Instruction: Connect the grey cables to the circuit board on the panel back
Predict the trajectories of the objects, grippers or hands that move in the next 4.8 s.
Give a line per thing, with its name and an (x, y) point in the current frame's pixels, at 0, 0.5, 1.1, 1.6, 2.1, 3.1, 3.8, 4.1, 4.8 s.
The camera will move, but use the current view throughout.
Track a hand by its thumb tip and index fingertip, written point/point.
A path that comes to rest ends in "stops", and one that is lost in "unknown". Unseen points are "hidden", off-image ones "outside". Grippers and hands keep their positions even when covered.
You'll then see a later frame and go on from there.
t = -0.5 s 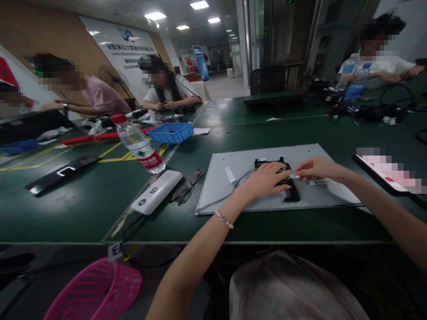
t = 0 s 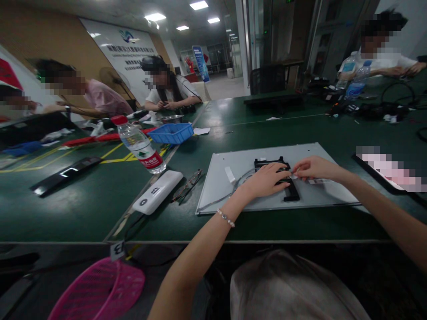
long white tape strip: (230, 174) (230, 174) (231, 175) (241, 179) (246, 184) (244, 183) (232, 173) stops
white tape strip: (294, 175) (290, 174) (286, 172) (286, 172) (286, 170) (292, 172) (303, 168) stops
small white tape piece: (263, 159) (263, 159) (263, 159) (263, 159) (263, 159) (263, 159) (263, 159) (263, 159) (272, 149)
left hand: (289, 185)/(293, 177) (286, 185)/(291, 170) (232, 168)/(232, 164) (235, 165)/(237, 167) (248, 179)/(246, 175) (242, 179)/(242, 171) (229, 169)/(232, 158) (234, 167)/(238, 158) (236, 168)/(239, 160)
right hand: (295, 175)/(292, 175) (295, 177)/(292, 176) (291, 173)/(288, 175) (291, 172)/(287, 174) (292, 171)/(287, 173) (297, 177)/(292, 173) (308, 158)/(307, 159) (284, 159)/(280, 156) (271, 149)/(269, 151)

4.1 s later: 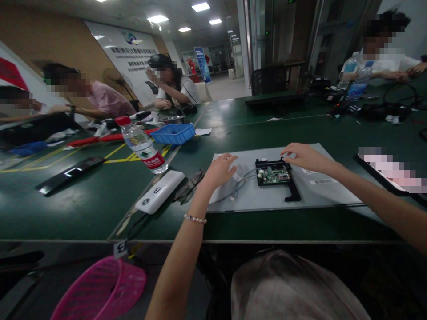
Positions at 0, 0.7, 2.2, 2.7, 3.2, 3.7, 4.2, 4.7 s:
small white tape piece: (264, 160) (274, 150) (274, 153) (276, 153) (276, 150) hidden hidden hidden
right hand: (285, 159)/(281, 157) (273, 149)/(270, 151) (275, 153)/(275, 155) (276, 153)/(275, 155) (276, 152)/(274, 153) (279, 160)/(276, 162) (280, 160)/(276, 161) (309, 165)/(302, 161)

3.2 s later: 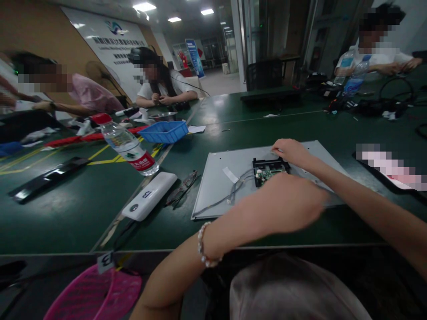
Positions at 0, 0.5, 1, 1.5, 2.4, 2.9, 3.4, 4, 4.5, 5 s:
long white tape strip: (230, 175) (230, 175) (230, 175) (230, 175) (230, 175) (230, 175) (230, 175) (232, 176) (233, 177) (241, 181)
white tape strip: hidden hidden hidden (305, 166) (295, 174) (294, 175) (295, 174) (294, 173) (295, 176) hidden
left hand: (304, 195)/(301, 197) (260, 167)/(261, 162) (261, 167)/(261, 162) (264, 167)/(264, 157) (287, 186)/(293, 170) (291, 189)/(296, 175) (289, 189)/(295, 178) (256, 162)/(256, 157) (227, 171)/(227, 164) (230, 166)/(234, 166)
right hand: (274, 151)/(272, 152) (277, 159)/(273, 162) (278, 159)/(274, 161) (308, 165)/(301, 160) (296, 176)/(292, 176) (294, 176)/(292, 178) (295, 178)/(291, 175) (296, 171)/(292, 173) (296, 180)/(288, 178) (266, 203)/(254, 183)

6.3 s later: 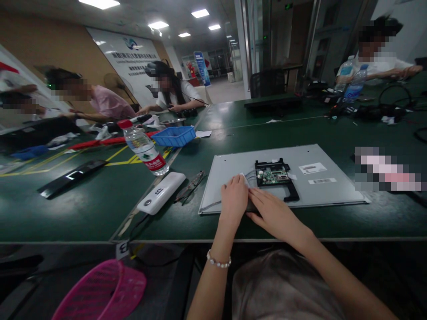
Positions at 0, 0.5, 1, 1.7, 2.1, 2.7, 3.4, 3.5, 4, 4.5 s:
long white tape strip: (245, 180) (244, 180) (240, 178) (239, 178) (240, 178) (242, 178) (233, 174) stops
left hand: (245, 186)/(245, 177) (245, 186)/(243, 176) (244, 190)/(246, 179) (247, 190)/(252, 188) (249, 191)/(253, 183) (242, 189)/(246, 188) (236, 189)/(236, 179) (237, 189)/(236, 179) (240, 191)/(237, 180) (243, 193)/(243, 182)
right hand: (251, 214)/(246, 194) (254, 212)/(246, 196) (254, 211)/(247, 197) (254, 211)/(245, 197) (273, 201)/(263, 191) (296, 176)/(292, 177) (293, 177)/(288, 173) (293, 176)/(289, 173) (312, 169)/(309, 166) (285, 175)/(278, 158)

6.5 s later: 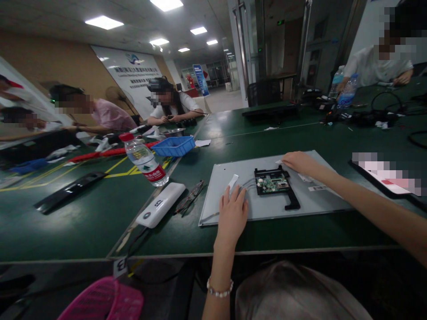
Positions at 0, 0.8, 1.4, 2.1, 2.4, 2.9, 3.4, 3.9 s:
small white tape piece: (279, 162) (279, 160) (272, 163) (274, 168) stops
left hand: (245, 202)/(248, 191) (274, 201)/(270, 186) stops

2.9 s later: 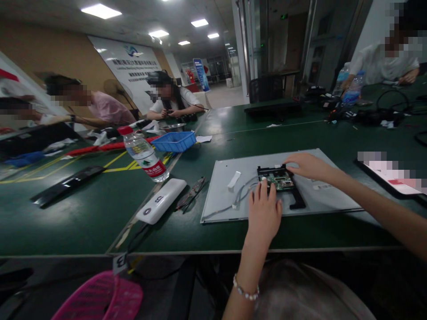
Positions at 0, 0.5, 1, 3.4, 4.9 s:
left hand: (279, 201)/(275, 185) (278, 200)/(276, 184) (277, 199)/(276, 183) (383, 252)/(369, 243) (310, 196)/(301, 183)
right hand: (288, 168)/(283, 165) (313, 156)/(306, 148) (311, 173)/(303, 164) (306, 179)/(304, 178) (304, 184)/(298, 183)

